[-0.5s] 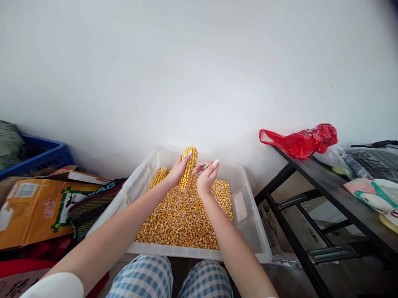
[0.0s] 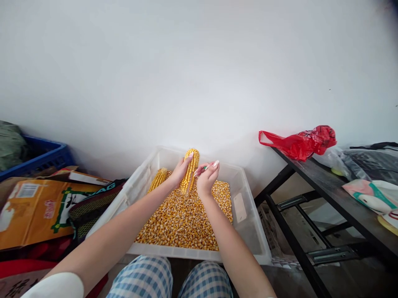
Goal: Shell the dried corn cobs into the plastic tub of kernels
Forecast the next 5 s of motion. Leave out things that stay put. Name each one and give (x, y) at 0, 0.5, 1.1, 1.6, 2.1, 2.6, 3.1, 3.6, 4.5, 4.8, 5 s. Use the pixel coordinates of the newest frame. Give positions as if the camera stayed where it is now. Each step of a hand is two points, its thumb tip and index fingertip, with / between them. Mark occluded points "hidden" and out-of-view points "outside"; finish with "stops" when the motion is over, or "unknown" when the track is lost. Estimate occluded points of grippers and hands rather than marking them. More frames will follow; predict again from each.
small green-handled screwdriver: (204, 169) (205, 168) (208, 168) (212, 166) (206, 165) (205, 166) (206, 167) (208, 164) (204, 167) (205, 166) (208, 166)
right hand: (216, 164)/(208, 166) (216, 163)/(209, 165) (219, 161)/(211, 164) (226, 159)/(216, 164) (217, 161)/(207, 165) (217, 162)/(209, 164) (218, 160)/(209, 164) (220, 160)/(212, 162) (210, 163)/(204, 166) (216, 162)/(208, 164) (220, 161)/(212, 163)

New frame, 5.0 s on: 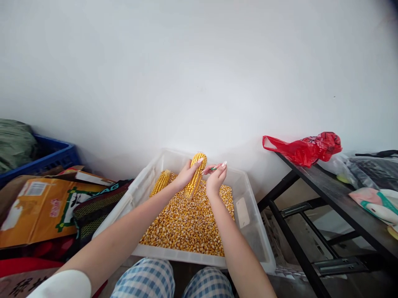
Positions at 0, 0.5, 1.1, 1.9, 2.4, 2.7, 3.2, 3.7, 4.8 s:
left hand: (199, 162)/(199, 164) (200, 163)/(199, 165) (198, 162)/(200, 164) (199, 163)/(199, 166) (201, 166)/(200, 168) (202, 165)/(200, 168) (205, 168)/(205, 168) (200, 161)/(202, 163) (201, 163)/(201, 166)

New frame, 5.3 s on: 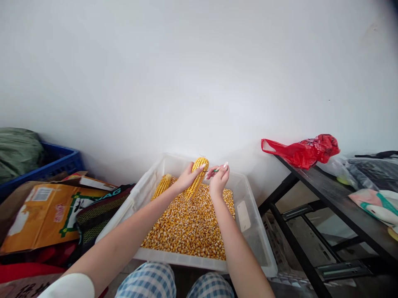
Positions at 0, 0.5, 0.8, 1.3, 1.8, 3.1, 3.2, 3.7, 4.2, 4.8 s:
yellow dried corn cob: (197, 178) (197, 180) (195, 179) (195, 179) (195, 178) (196, 182) (197, 182) (197, 184) (198, 183) (197, 186)
left hand: (202, 168)/(200, 170) (202, 168)/(201, 170) (199, 166)/(199, 168) (199, 166)/(201, 167) (199, 165)/(200, 167) (201, 167)/(201, 168) (202, 168)/(202, 169) (204, 171)/(204, 173) (203, 168)/(209, 173) (199, 166)/(207, 174)
right hand: (226, 166)/(219, 168) (230, 166)/(222, 169) (231, 166)/(222, 169) (230, 166)/(221, 169) (232, 166)/(223, 167) (227, 168)/(220, 170) (227, 168)/(220, 170) (216, 168)/(212, 172) (235, 165)/(226, 168) (226, 164)/(217, 167)

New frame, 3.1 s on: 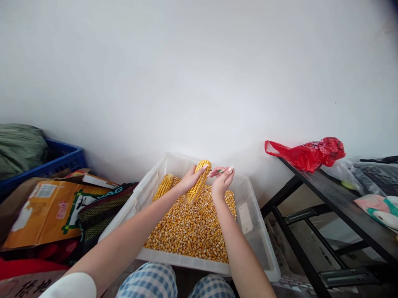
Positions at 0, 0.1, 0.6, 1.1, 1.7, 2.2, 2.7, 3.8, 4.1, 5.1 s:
left hand: (204, 168)/(204, 169) (205, 169)/(205, 169) (207, 171)/(206, 173) (206, 168)/(212, 174) (203, 166)/(210, 175) (205, 167)/(208, 172) (209, 170)/(211, 175) (205, 168)/(208, 174) stops
right hand: (231, 169)/(224, 171) (231, 169)/(223, 171) (220, 169)/(216, 173) (239, 166)/(229, 169) (230, 165)/(221, 168) (221, 171)/(216, 174) (233, 170)/(223, 173) (224, 173)/(217, 175) (229, 169)/(220, 173) (228, 173)/(220, 174)

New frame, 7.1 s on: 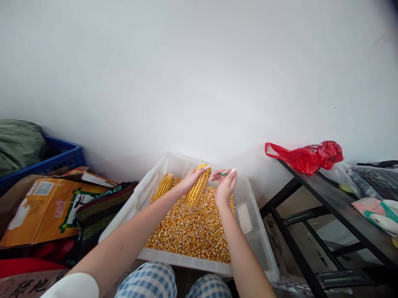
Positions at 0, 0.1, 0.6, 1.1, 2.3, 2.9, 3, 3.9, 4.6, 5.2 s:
right hand: (236, 172)/(227, 173) (235, 172)/(226, 173) (233, 173)/(226, 174) (228, 175)/(220, 177) (234, 173)/(226, 175) (231, 173)/(223, 175) (233, 172)/(225, 175) (232, 174)/(225, 176) (229, 174)/(222, 177) (238, 172)/(228, 174)

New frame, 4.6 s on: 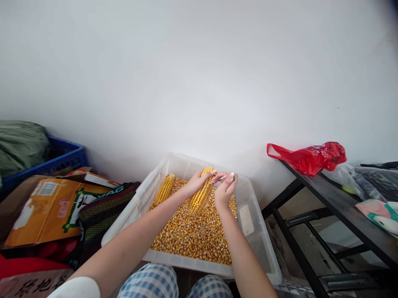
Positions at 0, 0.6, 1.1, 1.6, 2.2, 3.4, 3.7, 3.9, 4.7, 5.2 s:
left hand: (214, 172)/(217, 177) (213, 174)/(215, 176) (212, 173)/(215, 177) (211, 172)/(214, 178) (213, 176)/(215, 178) (213, 177)/(212, 180) (212, 178)/(211, 180) (212, 176)/(213, 180) (211, 185)/(207, 182) (209, 173)/(211, 178)
right hand: (232, 175)/(224, 178) (240, 173)/(231, 175) (240, 173)/(231, 175) (227, 175)/(220, 178) (237, 172)/(229, 175) (238, 172)/(229, 175) (239, 171)/(230, 174) (236, 171)/(228, 174) (231, 173)/(224, 177) (242, 173)/(233, 175)

